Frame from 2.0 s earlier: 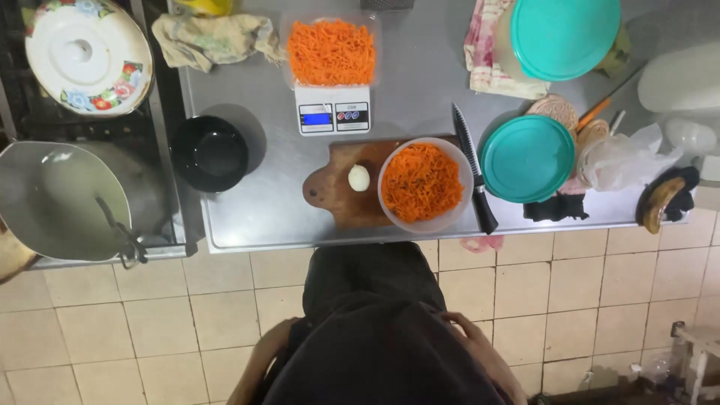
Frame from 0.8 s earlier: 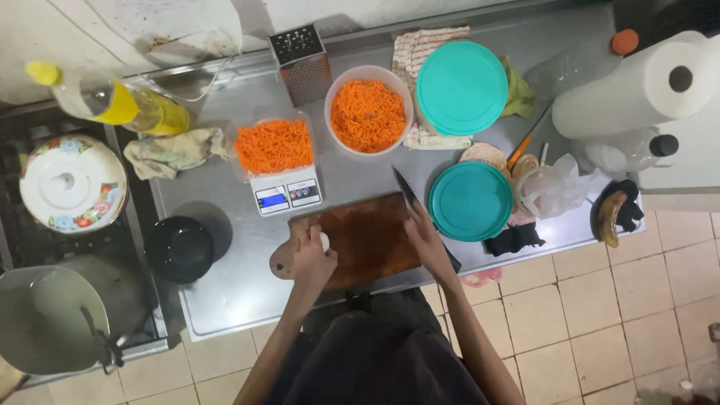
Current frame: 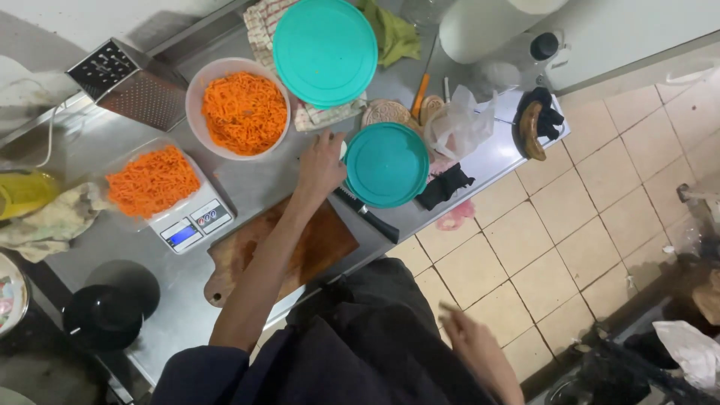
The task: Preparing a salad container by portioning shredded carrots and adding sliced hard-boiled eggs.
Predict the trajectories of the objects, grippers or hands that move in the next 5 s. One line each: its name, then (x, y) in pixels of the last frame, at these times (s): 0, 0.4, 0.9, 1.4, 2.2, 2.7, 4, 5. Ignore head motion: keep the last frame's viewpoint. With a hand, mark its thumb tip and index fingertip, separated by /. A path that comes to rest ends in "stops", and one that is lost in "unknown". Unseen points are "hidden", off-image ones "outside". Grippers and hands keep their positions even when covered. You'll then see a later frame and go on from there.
peeled hard-boiled egg: (341, 147) (302, 251) (240, 295) (225, 221) (224, 117) (215, 116) stops
teal lid with white label: (386, 164) (382, 167) (231, 113) (242, 111) (230, 110) (244, 118) stops
thin white plastic bag: (462, 124) (462, 124) (462, 124) (462, 124) (462, 124) (462, 124) (507, 119) (496, 115)
left hand: (335, 163)/(340, 142) (311, 258)/(299, 234) (245, 306)/(223, 286) (220, 231)/(202, 207) (226, 130)/(211, 97) (313, 105)/(298, 84) (453, 131)/(452, 126) (454, 135)/(452, 124)
right hand: (431, 325)/(428, 312) (409, 180)/(423, 176) (265, 146)/(226, 131) (250, 162)/(234, 128) (248, 153)/(233, 64) (329, 132)/(339, 84) (519, 140)/(535, 131) (499, 173)/(521, 157)

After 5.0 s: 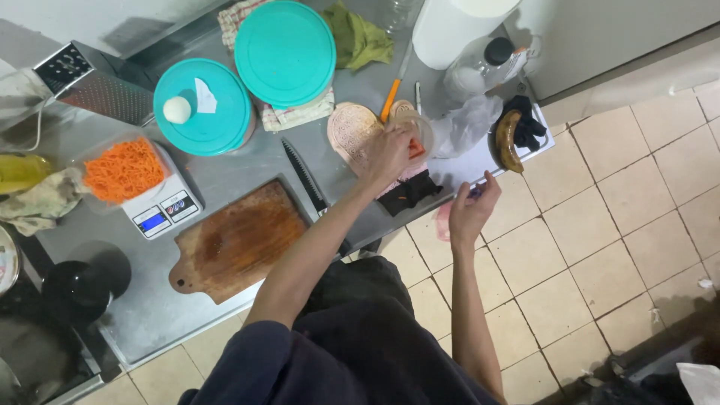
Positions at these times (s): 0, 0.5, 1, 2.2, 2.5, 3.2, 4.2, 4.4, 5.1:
black serrated knife: (314, 196) (314, 196) (322, 206) (261, 267) (272, 280) (299, 292) (293, 263) (302, 295) (290, 278)
cut piece of tomato: (414, 147) (347, 154) (225, 250) (220, 259) (220, 259) (220, 260) (231, 248) (227, 248) (219, 252)
left hand: (414, 143)/(414, 131) (336, 155)/(336, 142) (227, 282)/(226, 256) (207, 324)/(196, 307) (213, 351)/(219, 337) (211, 270)/(208, 256) (232, 262)/(228, 247) (229, 257)/(222, 242) (237, 375)/(241, 360)
right hand: (457, 185)/(481, 169) (354, 231)/(356, 220) (343, 242)/(338, 221) (297, 289)/(279, 272) (309, 300)/(290, 284) (327, 305)/(324, 300) (303, 272)/(298, 265) (323, 301)/(318, 294) (323, 304)/(314, 293)

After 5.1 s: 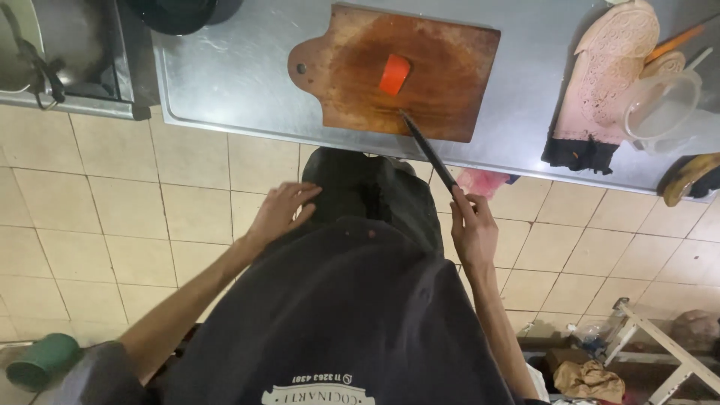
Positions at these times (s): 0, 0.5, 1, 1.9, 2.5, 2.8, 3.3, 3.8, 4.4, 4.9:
black serrated knife: (433, 158) (435, 160) (438, 162) (499, 291) (442, 106) (439, 99) (426, 91) (426, 119) (403, 67) (422, 119)
left hand: (312, 211)/(319, 198) (306, 230)/(306, 230) (359, 99)/(377, 84) (315, 80)/(326, 67) (381, 92)/(404, 58) (385, 89)/(398, 67) (383, 89)/(397, 66) (398, 101)/(392, 67) (398, 98)/(400, 78) (397, 96)/(398, 79)
right hand: (455, 207)/(457, 191) (469, 292)/(468, 278) (465, 206)/(467, 187) (498, 326)/(501, 313) (471, 143)/(472, 119) (486, 130)/(471, 109) (467, 120)/(451, 95) (441, 171)/(445, 148) (421, 130)/(426, 107) (436, 160)/(441, 137)

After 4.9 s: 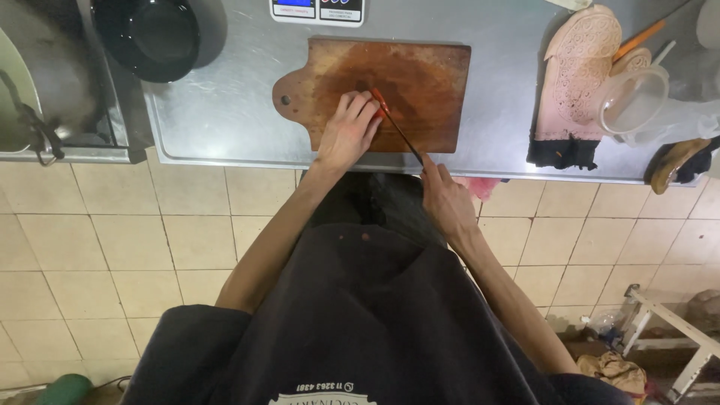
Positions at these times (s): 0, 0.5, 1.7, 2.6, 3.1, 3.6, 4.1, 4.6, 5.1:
black serrated knife: (404, 137) (416, 155) (364, 88) (364, 94) (397, 144) (419, 172) (393, 155) (388, 158) (397, 152)
cut piece of tomato: (378, 104) (378, 105) (376, 103) (377, 103) (376, 102) (370, 101) (384, 114) (396, 114) (394, 100)
left hand: (378, 118)/(376, 103) (378, 120)/(376, 106) (371, 122)/(372, 106) (370, 119)/(369, 107) (370, 118)/(367, 106) (303, 216)/(310, 208) (384, 121)/(409, 97) (401, 121)/(415, 83) (410, 102)/(405, 61)
right hand: (421, 174)/(424, 153) (437, 201)/(438, 177) (395, 152)/(396, 127) (394, 151)/(394, 125) (419, 185)/(419, 159) (429, 217)/(433, 202) (392, 192)/(393, 185) (385, 182)/(383, 177) (403, 181)/(406, 171)

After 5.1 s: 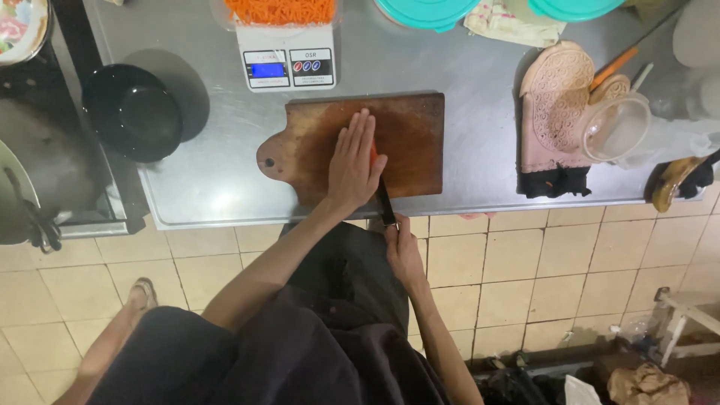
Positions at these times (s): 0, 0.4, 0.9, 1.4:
black serrated knife: (384, 200) (383, 207) (325, 98) (322, 89)
left hand: (386, 159)/(377, 122) (373, 139)/(367, 113) (292, 9)/outside outside
right hand: (392, 229)/(394, 218) (390, 226)/(391, 211) (342, 134)/(340, 120) (355, 146)/(350, 139)

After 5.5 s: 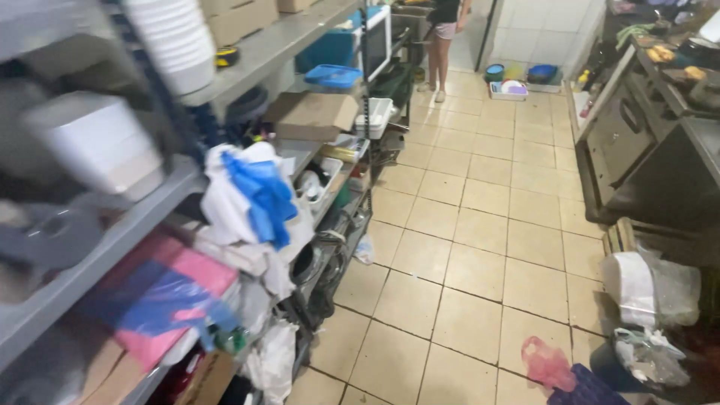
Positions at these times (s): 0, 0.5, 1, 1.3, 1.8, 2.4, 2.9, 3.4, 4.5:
whole red tomato: hidden hidden (588, 180) (633, 163) outside outside outside stops

